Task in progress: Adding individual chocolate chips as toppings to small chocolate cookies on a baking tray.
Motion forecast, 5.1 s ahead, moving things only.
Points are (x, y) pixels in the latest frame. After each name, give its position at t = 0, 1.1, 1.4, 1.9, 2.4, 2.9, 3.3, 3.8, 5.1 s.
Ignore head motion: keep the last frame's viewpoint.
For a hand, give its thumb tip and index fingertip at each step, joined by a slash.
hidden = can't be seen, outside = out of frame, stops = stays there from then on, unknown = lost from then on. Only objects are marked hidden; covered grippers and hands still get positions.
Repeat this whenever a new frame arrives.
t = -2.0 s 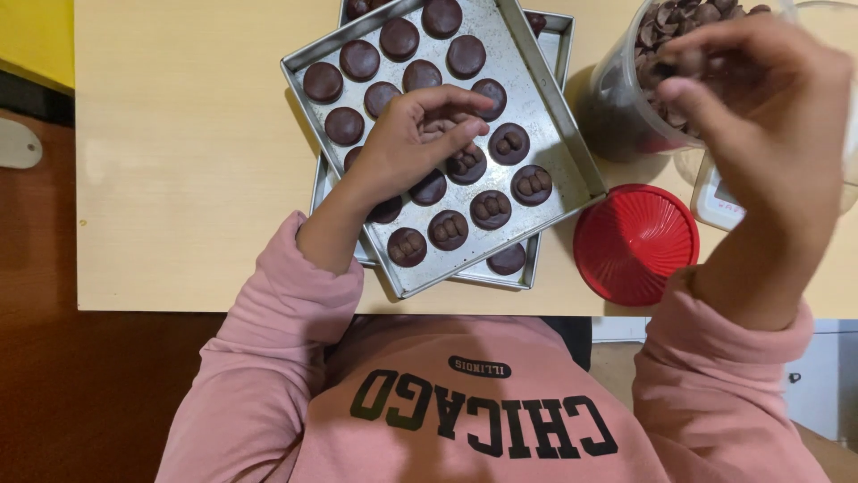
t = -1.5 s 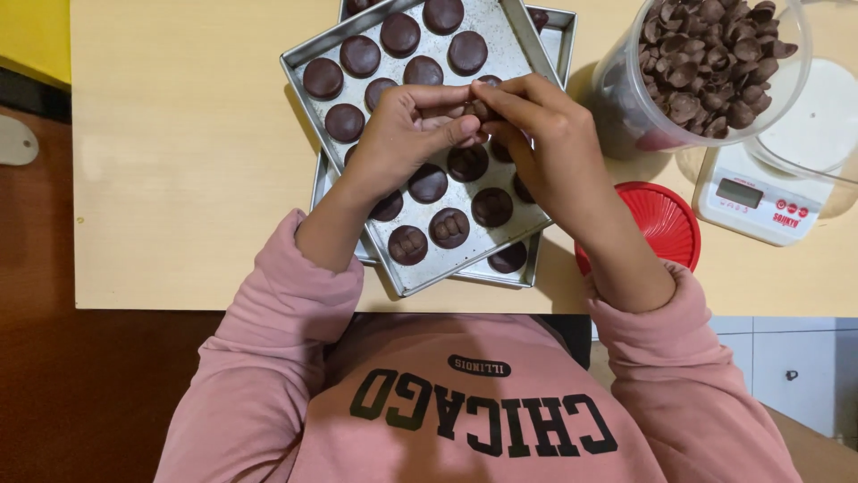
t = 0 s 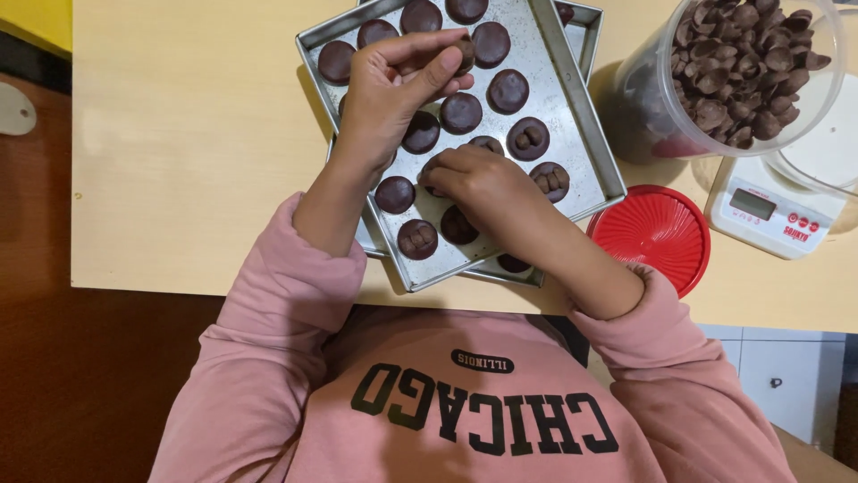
handful of chocolate cereal chips: (460, 56) (468, 64) (441, 93) (441, 92) (447, 47) (452, 50) (455, 50) (439, 89) (440, 90)
brown chocolate cereal chip: hidden hidden (491, 93) (500, 88) (440, 176) stops
brown chocolate cereal chip: hidden hidden hidden hidden hidden hidden hidden (487, 81) (521, 79)
left hand: (457, 57)/(464, 34) (465, 66)/(474, 42) (484, 95)/(491, 71) (483, 90)/(492, 73) (443, 43)/(449, 23) (447, 48)/(453, 28) (450, 48)/(456, 28) (480, 85)/(487, 64) (484, 87)/(491, 71)
right hand: (451, 192)/(426, 181) (438, 178)/(439, 170) (491, 100)/(492, 73) (501, 98)/(507, 71) (434, 184)/(437, 167) (441, 188)/(438, 162) (448, 181)/(443, 167) (495, 105)/(508, 80) (517, 89)/(532, 71)

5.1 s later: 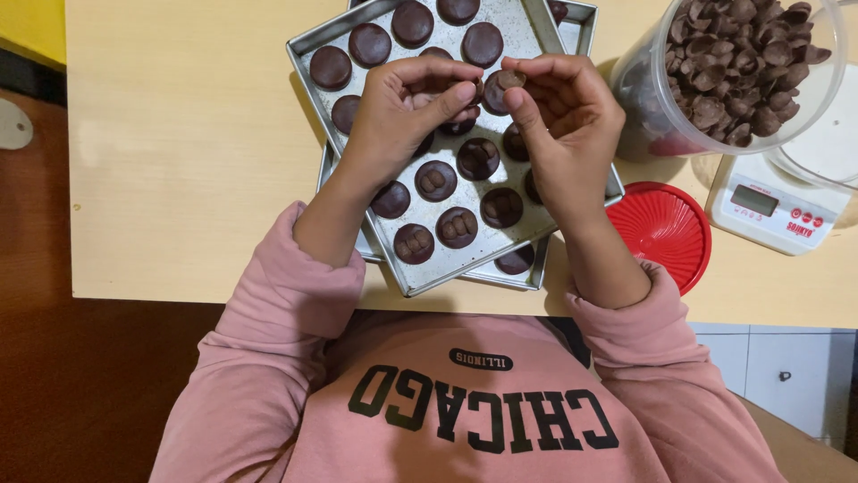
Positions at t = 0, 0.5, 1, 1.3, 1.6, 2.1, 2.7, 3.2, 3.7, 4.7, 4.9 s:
handful of chocolate cereal chips: (429, 93) (448, 61) (449, 63) (449, 64) (450, 65) (450, 66) (452, 67) (437, 105) (432, 98) (375, 44) (376, 46)
brown chocolate cereal chip: (508, 81) (450, 159) (440, 172) stops
brown chocolate cereal chip: hidden hidden hidden hidden hidden hidden hidden hidden (481, 103) (501, 70) (505, 73)
left hand: (473, 89)/(480, 73) (445, 59)/(451, 40) (446, 61)/(452, 43) (447, 63)/(453, 45) (448, 63)/(454, 45) (448, 65)/(454, 46) (451, 65)/(457, 47) (482, 107)/(490, 91) (479, 106)/(481, 85) (428, 39)/(423, 9) (428, 42)/(422, 13)
right hand: (506, 91)/(521, 72) (455, 169)/(451, 153) (442, 178)/(432, 161) (451, 173)/(442, 163) (451, 181)/(438, 163) (452, 182)/(439, 164) (450, 174)/(453, 171) (478, 112)/(488, 86) (480, 107)/(477, 84) (502, 83)/(490, 61) (510, 91)/(490, 71)

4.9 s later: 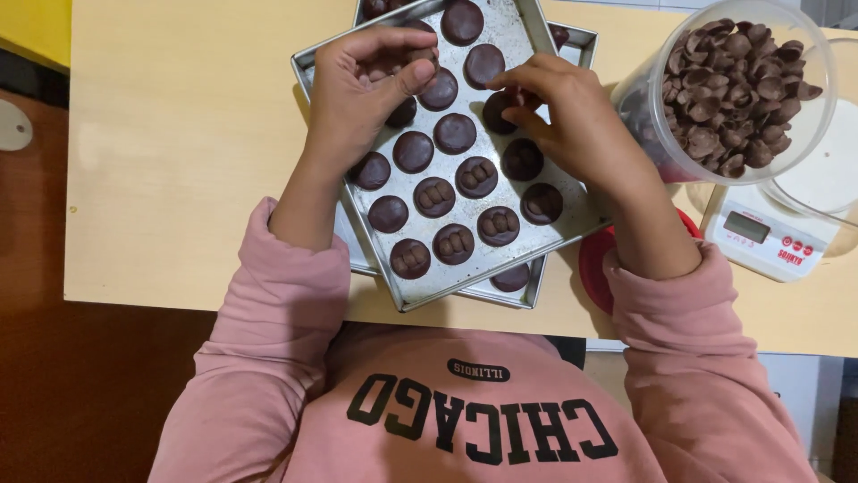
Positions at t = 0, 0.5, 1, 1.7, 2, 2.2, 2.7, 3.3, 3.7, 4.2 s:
handful of chocolate cereal chips: (383, 68) (386, 70) (387, 71) (412, 98) (437, 129) (432, 123) (429, 118) (414, 100) stops
brown chocolate cereal chip: (508, 98) (532, 151) (535, 152) (530, 159) stops
left hand: (434, 67)/(429, 39) (437, 71)/(434, 43) (440, 72)/(437, 44) (465, 107)/(469, 81) (486, 137)/(481, 98) (481, 129)/(466, 86) (480, 124)/(461, 76) (462, 92)/(442, 72) (462, 94)/(442, 75) (466, 102)/(447, 80)
right hand: (512, 115)/(493, 95) (549, 156)/(531, 146) (545, 161)/(533, 142) (540, 155)/(534, 135) (487, 139)/(476, 103) (475, 139)/(463, 115) (485, 112)/(470, 87) (506, 128)/(486, 109) (504, 127)/(486, 107) (511, 119)/(498, 112)

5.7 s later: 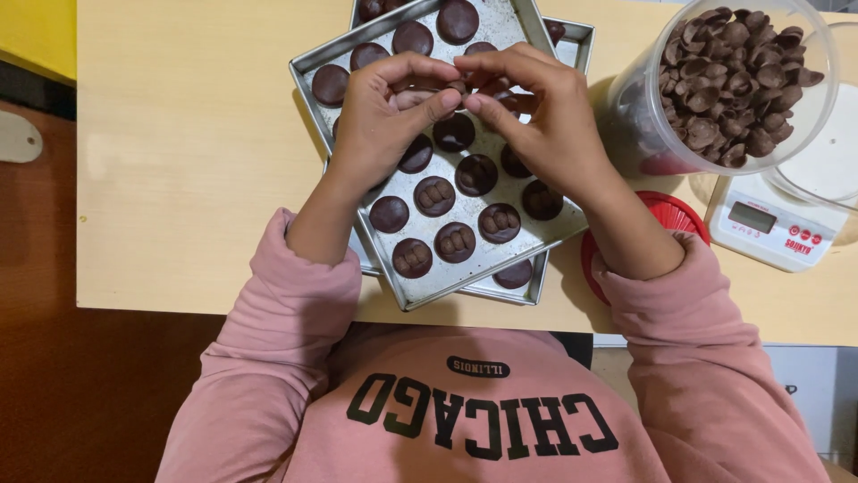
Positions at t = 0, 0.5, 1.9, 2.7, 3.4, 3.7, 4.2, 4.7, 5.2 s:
left hand: (461, 95)/(457, 77) (468, 104)/(447, 63) (456, 87)/(447, 71) (455, 89)/(444, 73) (449, 85)/(445, 73) (451, 85)/(447, 74) (449, 84)/(444, 72) (444, 76)/(451, 64) (448, 75)/(450, 64)
right hand: (462, 98)/(458, 62) (483, 86)/(479, 82) (491, 93)/(509, 85) (503, 109)/(496, 101) (704, 106)/(712, 86) (750, 88)/(728, 69) (700, 78)/(705, 52) outside/(704, 12) (505, 97)/(492, 89)

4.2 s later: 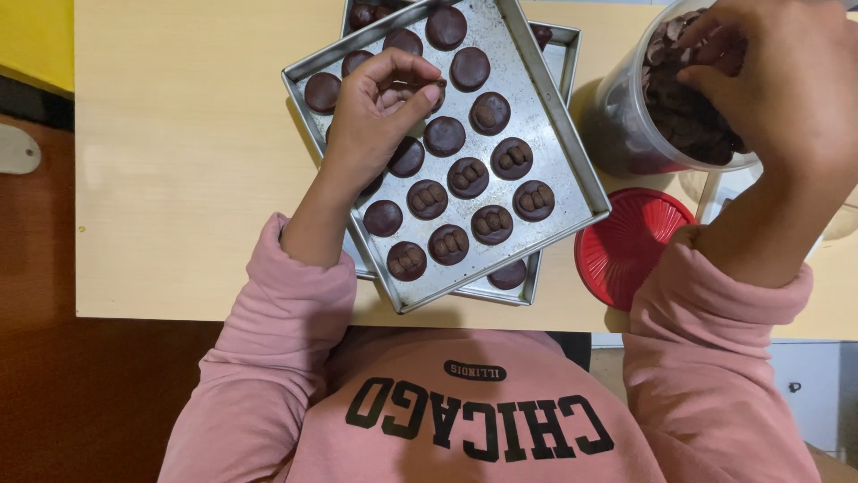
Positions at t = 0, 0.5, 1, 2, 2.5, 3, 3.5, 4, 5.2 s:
right hand: (687, 76)/(691, 51) outside/(685, 11) (494, 98)/(481, 91) (506, 112)/(484, 102) (506, 116)/(488, 101) (510, 112)/(491, 100) (505, 118)/(489, 102) (542, 86)/(531, 52) (719, 16)/(726, 18)

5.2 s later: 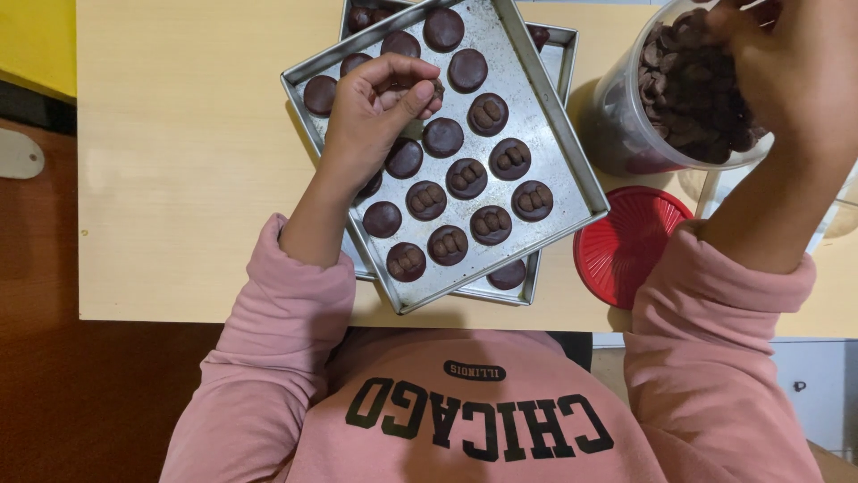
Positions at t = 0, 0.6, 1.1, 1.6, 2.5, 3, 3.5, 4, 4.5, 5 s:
brown chocolate cereal chip: hidden (563, 56) (501, 100) (500, 102) (498, 104) stops
brown chocolate cereal chip: hidden hidden (436, 84) (436, 85) (438, 85) (452, 100) (445, 92) stops
left hand: (433, 85)/(436, 75) (434, 81)/(436, 69) (434, 82)/(436, 70) (433, 80)/(436, 71) (435, 81)/(438, 72) (449, 104)/(440, 87) stops
right hand: (717, 16)/(723, 18) (557, 73)/(549, 45) (509, 110)/(496, 96) (509, 108)/(498, 100) (507, 110)/(497, 100) (441, 118)/(444, 84) (446, 100)/(445, 93) stops

